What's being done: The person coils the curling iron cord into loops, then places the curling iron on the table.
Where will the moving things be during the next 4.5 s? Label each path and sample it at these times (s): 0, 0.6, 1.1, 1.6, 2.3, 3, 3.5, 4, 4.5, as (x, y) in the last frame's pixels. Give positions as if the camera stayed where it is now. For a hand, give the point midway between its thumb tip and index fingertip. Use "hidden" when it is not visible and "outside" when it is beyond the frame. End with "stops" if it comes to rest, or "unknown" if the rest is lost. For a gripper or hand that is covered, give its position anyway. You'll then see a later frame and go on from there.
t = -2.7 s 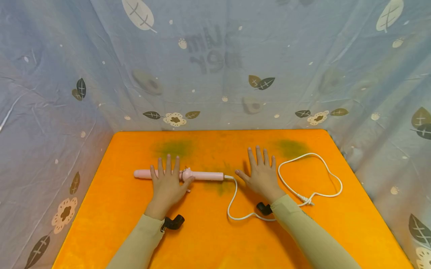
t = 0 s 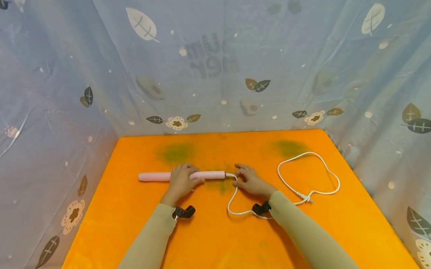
pink curling iron with white cord: (192, 176) (192, 176) (193, 175) (191, 168) (192, 166) (194, 180) (196, 182) (196, 175) (195, 173)
left hand: (203, 177) (204, 176) (204, 176) (199, 168) (201, 165) (206, 181) (207, 183) (205, 176) (205, 172)
right hand: (236, 183) (237, 183) (237, 184) (237, 176) (232, 187) (223, 182) (226, 173) (227, 179) (228, 193)

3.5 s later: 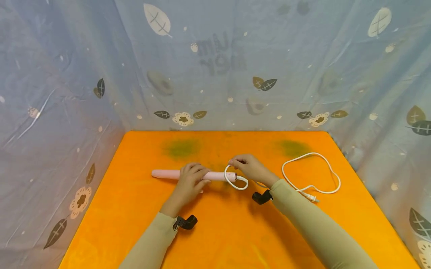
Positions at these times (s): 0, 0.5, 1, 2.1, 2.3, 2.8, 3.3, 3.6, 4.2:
pink curling iron with white cord: (201, 176) (201, 169) (201, 166) (203, 180) (203, 181) (200, 175) (197, 170) stops
left hand: (212, 177) (210, 170) (210, 166) (216, 183) (215, 184) (212, 177) (208, 170) stops
right hand: (230, 168) (231, 175) (232, 188) (234, 169) (236, 165) (235, 167) (230, 182) (228, 188) (225, 190)

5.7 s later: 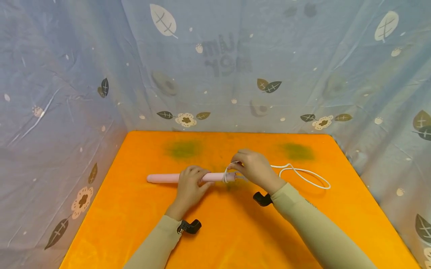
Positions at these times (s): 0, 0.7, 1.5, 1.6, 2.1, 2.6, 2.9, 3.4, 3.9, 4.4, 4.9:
pink curling iron with white cord: (200, 178) (198, 181) (196, 186) (197, 185) (196, 184) (197, 182) (202, 186) (202, 181) (202, 176) (200, 171) (201, 177)
left hand: (213, 180) (210, 183) (197, 167) (206, 175) (210, 186) (210, 185) (212, 187) (212, 183) (211, 177) (211, 171) (213, 177)
right hand: (231, 169) (230, 168) (230, 185) (229, 183) (229, 181) (231, 175) (230, 172) (230, 177) (229, 183) (230, 187) (229, 187)

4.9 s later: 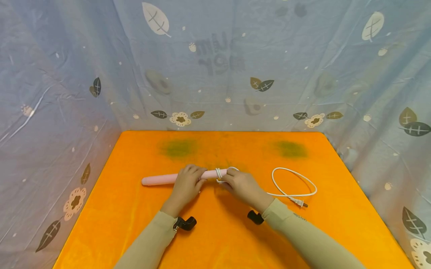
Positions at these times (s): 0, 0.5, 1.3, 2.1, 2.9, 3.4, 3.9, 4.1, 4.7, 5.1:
pink curling iron with white cord: (196, 176) (195, 176) (197, 186) (201, 181) (191, 171) (190, 175) (191, 178) (192, 178) (194, 182) (195, 185)
left hand: (208, 175) (207, 175) (210, 187) (210, 183) (200, 171) (200, 175) (202, 178) (203, 178) (207, 182) (209, 185)
right hand: (223, 185) (225, 184) (225, 165) (227, 173) (221, 195) (220, 193) (214, 194) (213, 194) (220, 173) (217, 179)

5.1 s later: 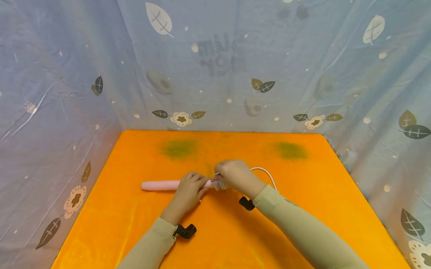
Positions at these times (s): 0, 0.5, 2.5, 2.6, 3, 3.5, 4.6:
pink curling iron with white cord: (195, 185) (196, 185) (201, 180) (201, 180) (198, 173) (198, 171) (197, 178)
left hand: (210, 185) (210, 185) (210, 182) (210, 182) (207, 174) (208, 170) (208, 177)
right hand: (218, 179) (226, 173) (235, 165) (234, 167) (225, 183) (220, 189) (230, 183)

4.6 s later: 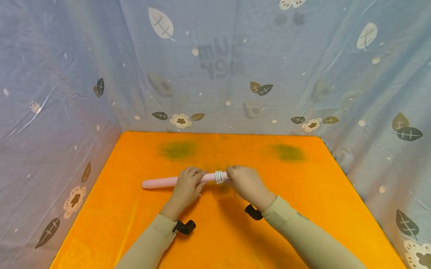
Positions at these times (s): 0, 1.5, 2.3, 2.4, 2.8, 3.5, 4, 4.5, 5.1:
left hand: (208, 178) (209, 187) (206, 180) (205, 177) (205, 171) (206, 171) (209, 180) (211, 180) (213, 185)
right hand: (229, 183) (224, 162) (224, 172) (223, 175) (218, 186) (222, 193) (220, 188) (222, 178) (223, 171)

